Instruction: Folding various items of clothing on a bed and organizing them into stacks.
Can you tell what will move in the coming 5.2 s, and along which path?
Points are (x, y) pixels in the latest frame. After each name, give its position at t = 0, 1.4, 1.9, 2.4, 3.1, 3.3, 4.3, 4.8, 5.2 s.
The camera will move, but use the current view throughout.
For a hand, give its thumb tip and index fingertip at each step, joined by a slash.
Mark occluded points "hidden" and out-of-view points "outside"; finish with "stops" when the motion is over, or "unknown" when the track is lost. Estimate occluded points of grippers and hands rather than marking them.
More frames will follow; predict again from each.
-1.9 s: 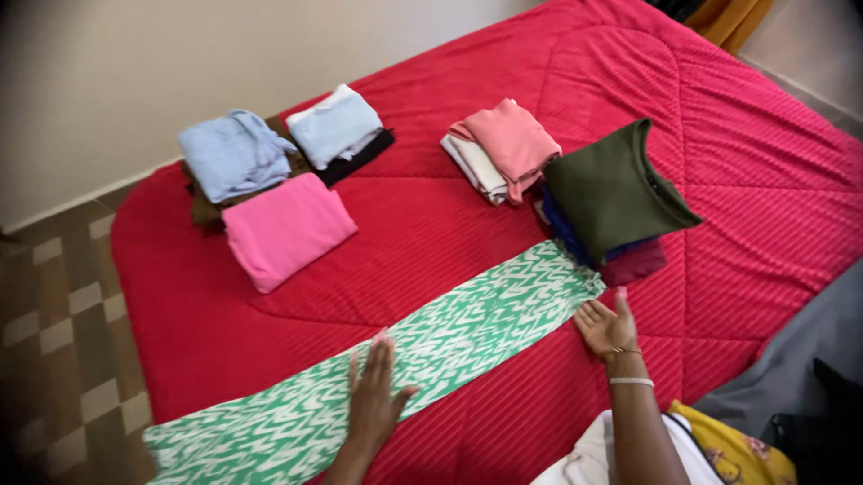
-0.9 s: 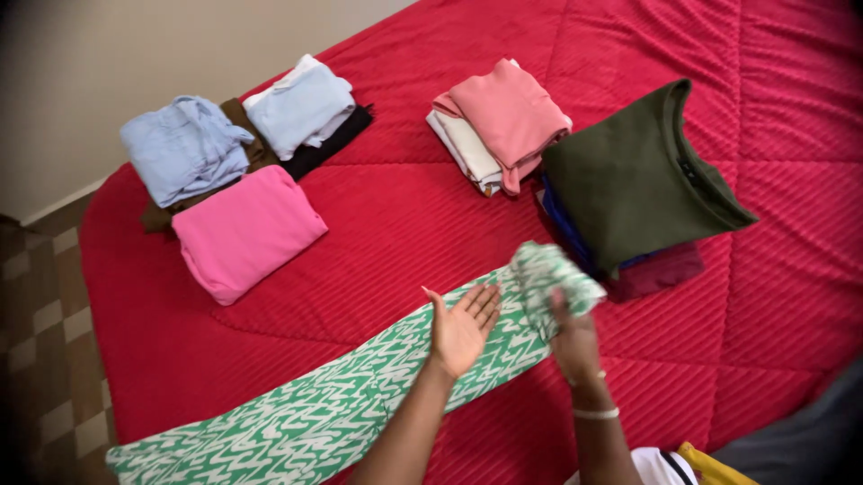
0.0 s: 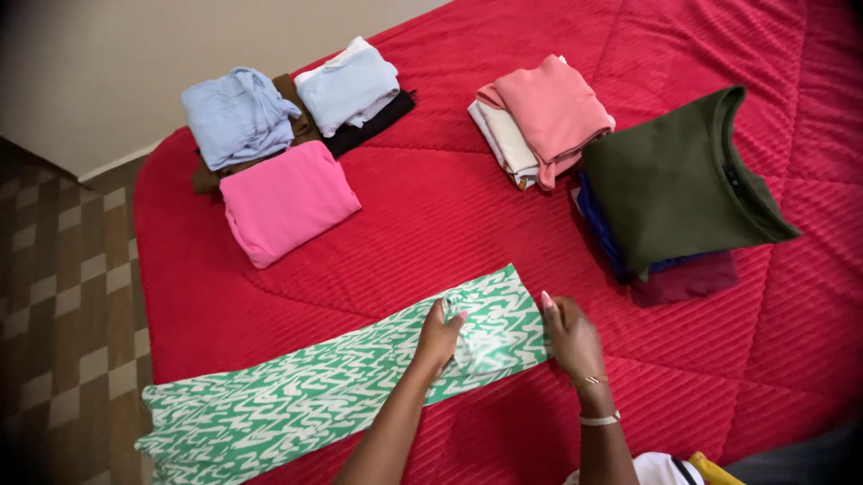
green and white patterned garment: (364, 377) (343, 384) (335, 388) (321, 390) (313, 392) (313, 393) (349, 378) (307, 406) (293, 411)
left hand: (466, 313)/(456, 298) (424, 304)/(425, 302) (438, 313)/(428, 306) (434, 314)/(427, 302) (421, 314)/(426, 307) (424, 304)/(421, 301) (433, 331)/(436, 307) (400, 342)/(423, 318) (369, 371)/(402, 339)
right hand: (549, 298)/(548, 302) (458, 390)/(455, 374) (452, 355)/(468, 350) (451, 370)/(468, 359) (449, 371)/(451, 341) (446, 377)/(437, 337) (526, 302)/(530, 303) (422, 337)/(427, 309) (343, 390)/(353, 359)

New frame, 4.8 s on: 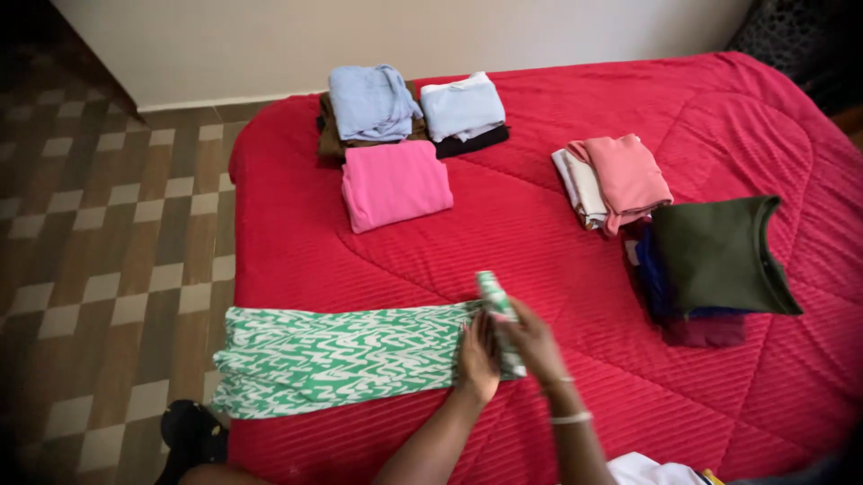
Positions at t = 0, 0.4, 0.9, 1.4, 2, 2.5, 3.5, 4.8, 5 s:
green and white patterned garment: (371, 356) (353, 358) (357, 344) (359, 345) (319, 344) (325, 337) (339, 339) (346, 340) (354, 341)
left hand: (461, 324)/(479, 312) (421, 344)/(454, 326) (419, 303)/(430, 317) (421, 331)/(403, 309) (368, 345)/(390, 332) (343, 344)/(373, 326) (405, 339)/(372, 310) (368, 335)/(398, 320) (376, 332)/(404, 314)
right hand: (499, 318)/(502, 299) (417, 346)/(426, 324) (495, 322)/(504, 318) (481, 325)/(489, 328) (339, 339)/(353, 313) (428, 305)/(418, 325) (419, 326)/(416, 325) (436, 319)/(436, 344) (429, 318)/(423, 338)

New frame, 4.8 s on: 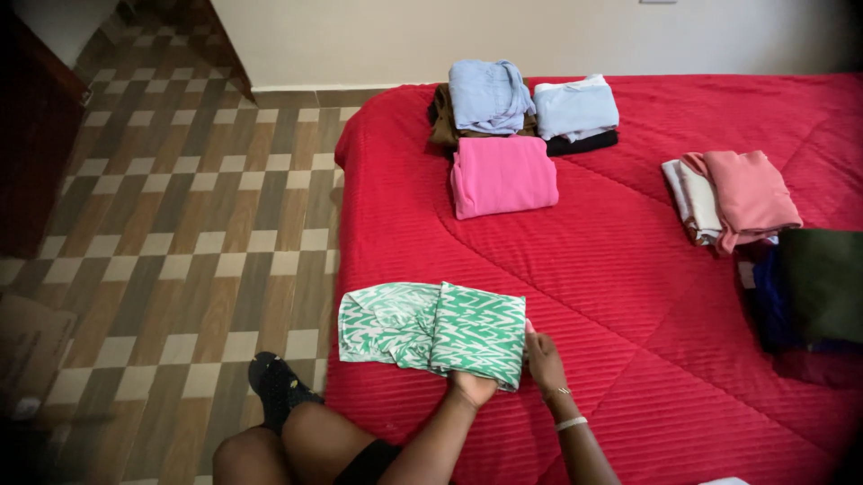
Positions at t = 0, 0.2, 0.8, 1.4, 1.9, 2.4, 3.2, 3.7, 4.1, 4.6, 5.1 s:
green and white patterned garment: (438, 330) (446, 332) (445, 331) (457, 332) (462, 335) (487, 341) (488, 338) (505, 345) (504, 376) (527, 390) (825, 309)
left hand: (464, 329)/(495, 318) (469, 327)/(498, 313) (404, 370)/(412, 362) (399, 369)/(391, 351) (429, 299)/(443, 281) (531, 331)/(508, 297) (522, 375)/(521, 326) (484, 321)/(501, 317) (467, 327)/(497, 336) (508, 349)/(522, 353) (549, 370)/(525, 345)
right hand: (526, 323)/(521, 348) (524, 321)/(512, 340) (508, 325)/(526, 309) (406, 339)/(402, 309) (415, 362)/(409, 323) (574, 341)/(564, 328) (547, 339)/(522, 339) (586, 326)/(534, 316) (540, 363)/(517, 366) (555, 387)/(532, 376) (852, 336)/(849, 314)

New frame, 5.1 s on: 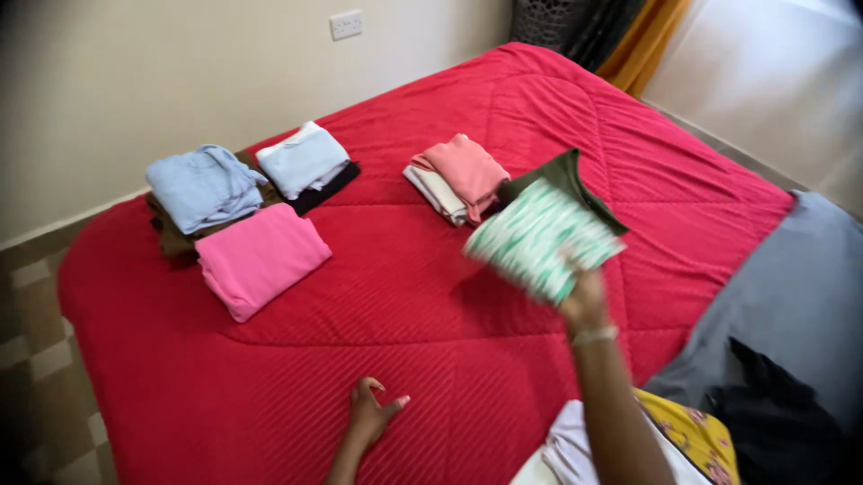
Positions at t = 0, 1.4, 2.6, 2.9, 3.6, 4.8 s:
green and white patterned garment: (543, 240) (570, 198) stops
long white garment with black side stripes: (580, 445) outside (314, 452) (312, 463) (288, 478) (345, 423)
left hand: (409, 397)/(380, 386) (399, 417)/(380, 417) (277, 450)/(258, 440) (294, 439)/(268, 431) (309, 413)/(273, 397) (339, 435)/(329, 402)
right hand: (564, 252)/(558, 235) (565, 475)/(591, 429) (384, 391)/(383, 380) (362, 411)/(377, 358) (340, 379)/(316, 381) (429, 330)/(416, 331)

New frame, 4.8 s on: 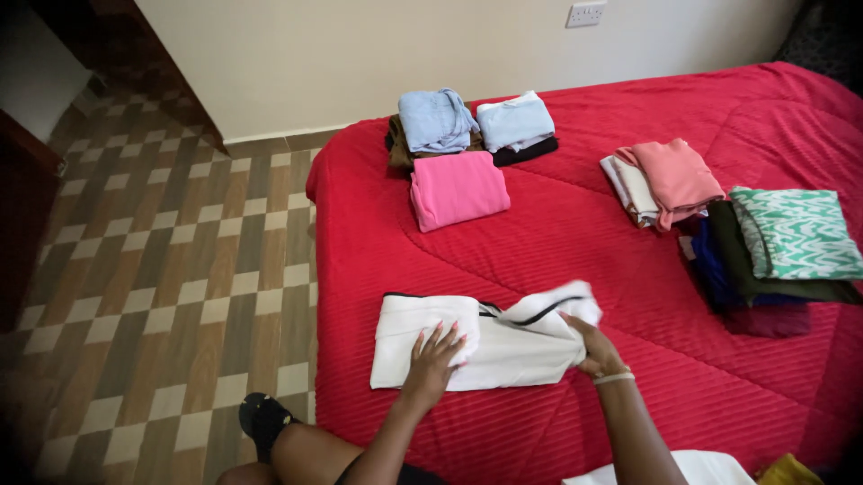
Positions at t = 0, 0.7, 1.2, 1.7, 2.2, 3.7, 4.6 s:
long white garment with black side stripes: (485, 344) (540, 335) (544, 343) (531, 338) (527, 358) (530, 367) (559, 378)
white long-sleeved top with black trim: hidden hidden hidden (350, 304) (366, 340) (372, 358) (375, 365)
left hand: (463, 361)/(462, 331) (347, 354)/(349, 338) (436, 355)/(435, 328) (298, 330)/(315, 309) (410, 354)/(374, 323) (313, 349)/(319, 347) (301, 350)/(317, 358)
right hand: (568, 311)/(552, 308) (690, 325)/(693, 333) (694, 352)/(691, 360) (716, 352)/(705, 351) (596, 334)/(588, 327) (399, 380)/(394, 380) (567, 357)/(585, 344)

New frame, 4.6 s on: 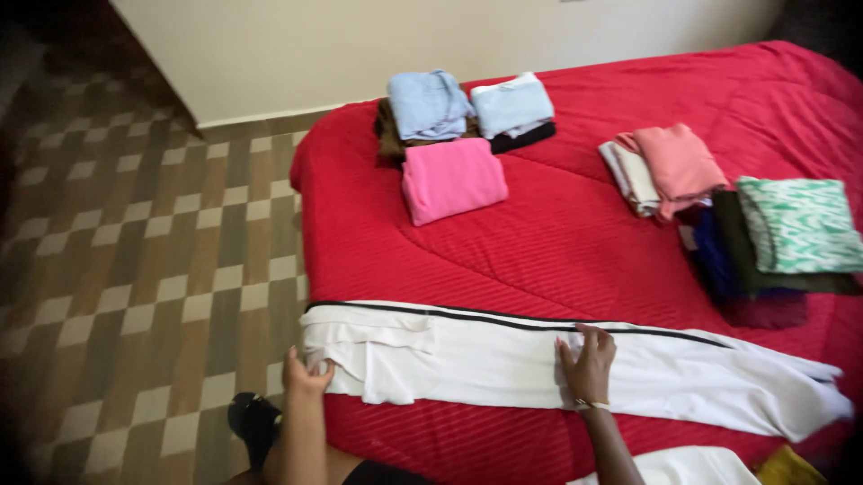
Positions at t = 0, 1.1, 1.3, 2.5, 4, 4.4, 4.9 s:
white long-sleeved top with black trim: (367, 353) (363, 355) (350, 358) (326, 342) (364, 330) (385, 329) (398, 327)
left hand: (290, 341)/(306, 348) (295, 332)/(315, 321) (302, 335)/(323, 328) (236, 357)/(246, 347) (327, 332)/(357, 304) (390, 331)/(382, 306) (379, 328)/(372, 302)
right hand: (560, 341)/(579, 327) (604, 347)/(599, 337) (462, 344)/(462, 323) (462, 322)/(458, 318) (375, 364)/(394, 305) (417, 328)/(409, 320) (439, 301)/(426, 308)

